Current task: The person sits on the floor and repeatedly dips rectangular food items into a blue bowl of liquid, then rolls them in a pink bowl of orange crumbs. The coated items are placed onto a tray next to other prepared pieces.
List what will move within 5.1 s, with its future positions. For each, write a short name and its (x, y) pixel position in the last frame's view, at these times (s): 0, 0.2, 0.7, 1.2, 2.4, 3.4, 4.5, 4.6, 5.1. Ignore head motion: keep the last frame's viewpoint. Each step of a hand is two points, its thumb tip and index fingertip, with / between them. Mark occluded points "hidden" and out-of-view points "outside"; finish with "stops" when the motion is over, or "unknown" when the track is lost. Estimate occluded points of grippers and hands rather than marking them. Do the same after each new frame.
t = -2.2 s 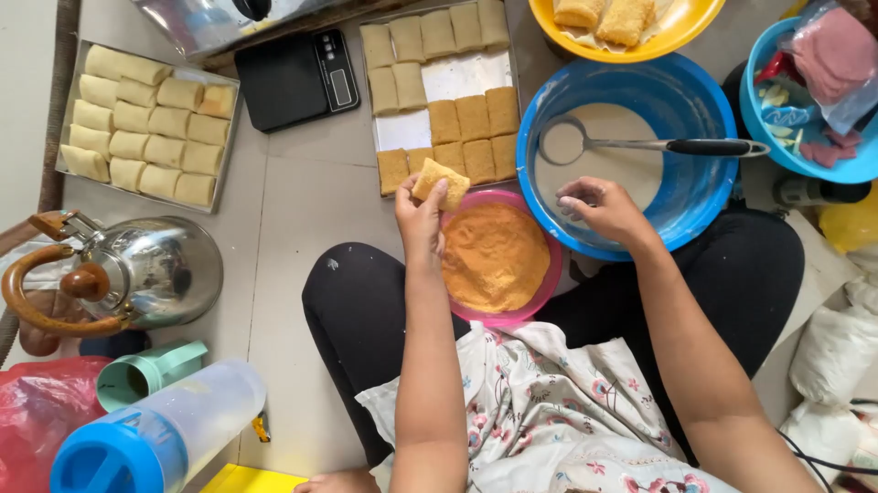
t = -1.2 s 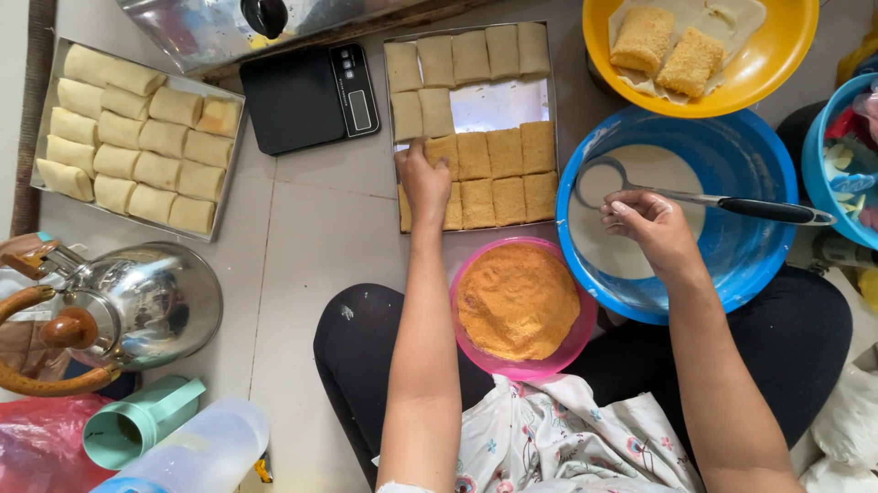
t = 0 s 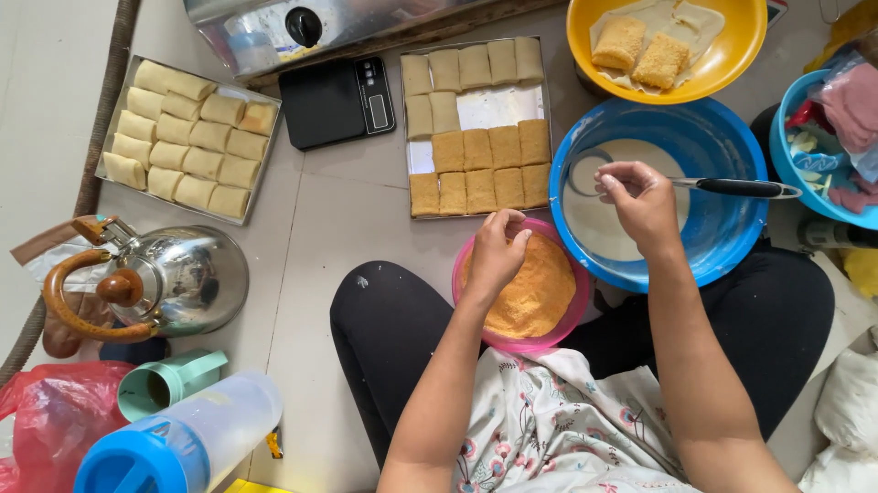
folded rectangular pastry roll: (444, 111) (444, 111) (444, 111) (445, 111) (548, 122) (605, 220) (599, 229) (598, 226) (592, 229)
left hand: (529, 236)/(524, 220) (520, 224)/(514, 210) (478, 194)/(479, 185) (470, 188)/(468, 177) (483, 196)/(480, 184) (542, 260)/(540, 248) (535, 256)/(532, 245) stops
right hand: (603, 177)/(599, 168) (560, 146)/(557, 135) (452, 103)/(449, 103) (449, 110)/(458, 105) (539, 109)/(534, 103) (593, 229)/(602, 205) (605, 230)/(615, 209) (595, 240)/(609, 209) (585, 246)/(594, 217)

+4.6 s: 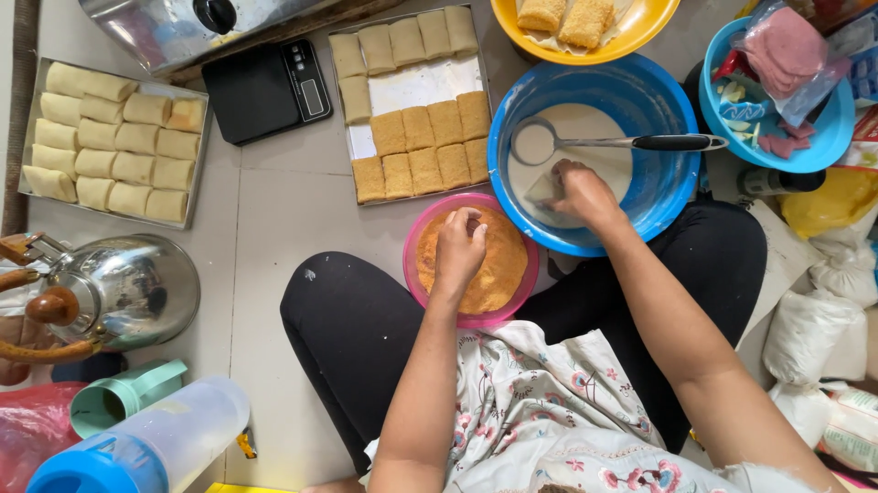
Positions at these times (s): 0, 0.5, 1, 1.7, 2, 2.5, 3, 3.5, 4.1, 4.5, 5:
folded rectangular pastry roll: (547, 193) (541, 197) (556, 172) (545, 192) (542, 194) (544, 206) (559, 194) (559, 189) (559, 198) (546, 203) (539, 203)
right hand: (545, 207)/(556, 175) (535, 215)/(543, 184) (562, 183)/(567, 156) (549, 208)/(554, 179) (541, 213)/(549, 186) (541, 209)/(540, 194) (560, 197)/(568, 199) (559, 192)/(572, 167) (563, 196)/(573, 177) (539, 192)/(543, 183) (535, 214)/(536, 200)

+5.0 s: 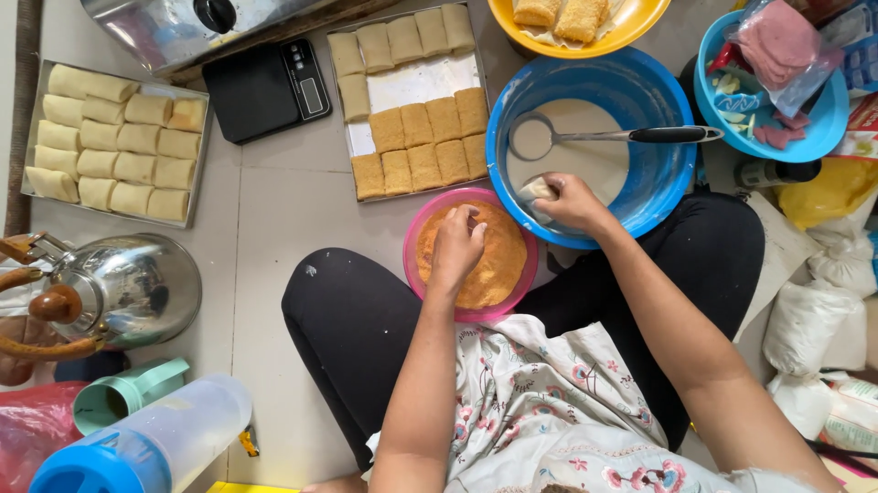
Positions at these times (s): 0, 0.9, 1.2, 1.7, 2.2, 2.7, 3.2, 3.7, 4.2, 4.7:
folded rectangular pastry roll: (536, 197) (547, 218) (551, 211) (550, 176) (536, 202) (543, 193) (537, 200) (539, 195) (541, 190) (535, 198)
right hand: (532, 207)/(534, 194) (535, 207)/(530, 206) (535, 210)/(538, 198) (545, 197)/(547, 164) (530, 210)/(528, 200) (537, 208)/(540, 191) (535, 215)/(537, 198) (535, 210)/(538, 193) (533, 205)/(542, 188) (529, 213)/(532, 194)

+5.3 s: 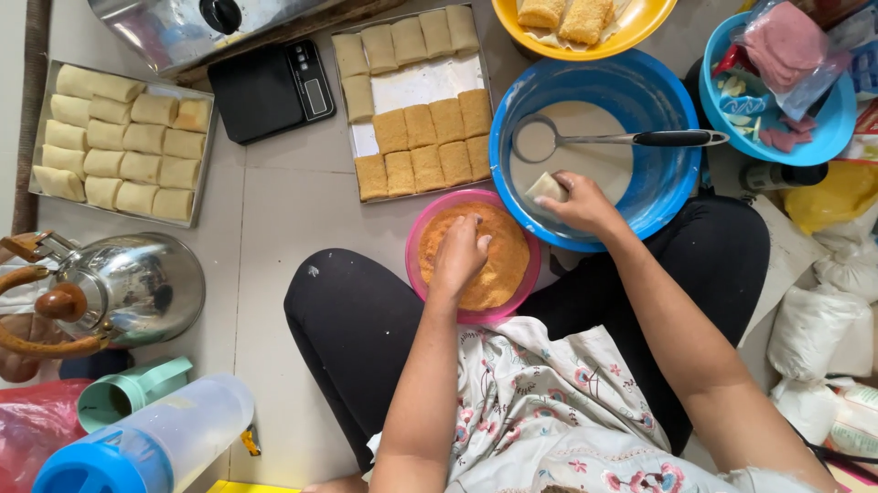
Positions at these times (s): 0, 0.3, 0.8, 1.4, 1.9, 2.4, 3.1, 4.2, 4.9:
folded rectangular pastry roll: (545, 192) (545, 190) (543, 192) (544, 192) (541, 203) (562, 188) (493, 266) (488, 249) (495, 248)
left hand: (489, 239)/(480, 223) (488, 239)/(480, 223) (488, 238)/(480, 222) (488, 238)/(480, 222) (488, 238)/(480, 222) (475, 233)/(466, 217) (438, 230)/(436, 212) (463, 269)/(458, 254) (496, 223)/(493, 211)
right hand: (535, 203)/(546, 186) (536, 200)/(545, 184) (535, 205)/(542, 189) (536, 206)/(543, 190) (533, 217)/(540, 199) (552, 187)/(556, 183) (488, 284)/(488, 261) (578, 180)/(579, 176) (572, 180)/(566, 172)

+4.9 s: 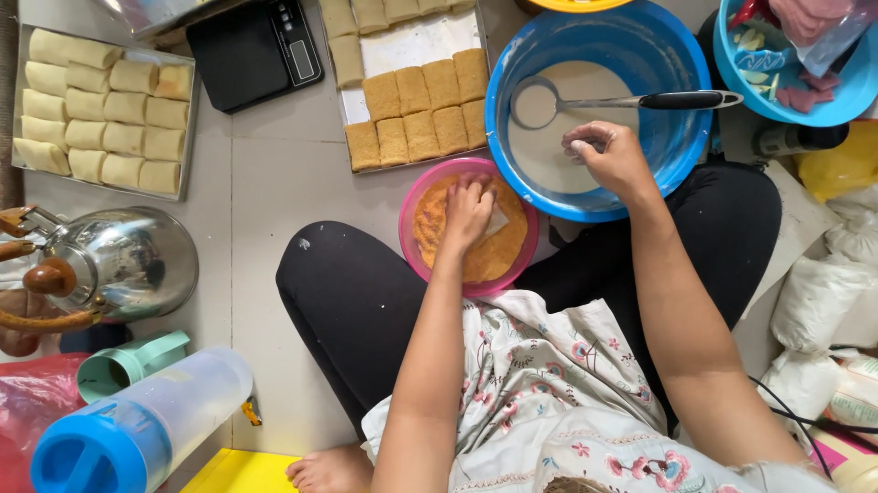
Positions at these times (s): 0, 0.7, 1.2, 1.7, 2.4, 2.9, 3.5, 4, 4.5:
folded rectangular pastry roll: (492, 219) (490, 219) (483, 226) (483, 226) (486, 230) (491, 226) (459, 215) (446, 213) (446, 213)
left hand: (493, 192)/(491, 180) (520, 201)/(514, 199) (459, 179)/(460, 193) (454, 192)/(450, 224) (492, 215)/(485, 229) (500, 240)/(486, 224) (458, 224)/(447, 205) (509, 244)/(502, 219) (492, 212)/(495, 204)

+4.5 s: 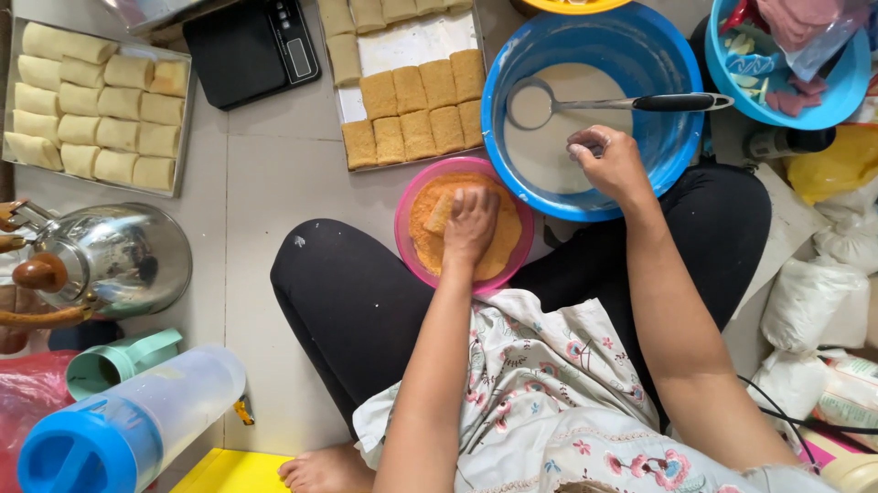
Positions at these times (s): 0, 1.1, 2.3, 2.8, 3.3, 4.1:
folded rectangular pastry roll: (442, 211) (466, 217) (473, 208) (483, 216) (483, 216) (488, 208)
left hand: (489, 211)/(492, 203) (435, 207)/(445, 194) (482, 219)/(457, 200) (464, 192)/(458, 198) (455, 210)/(461, 196) (502, 218)/(477, 203)
right hand: (573, 145)/(570, 139) (569, 146)/(565, 138) (568, 147)/(565, 139) (566, 147)/(563, 138) (567, 147)/(564, 139) (559, 159)/(551, 150)

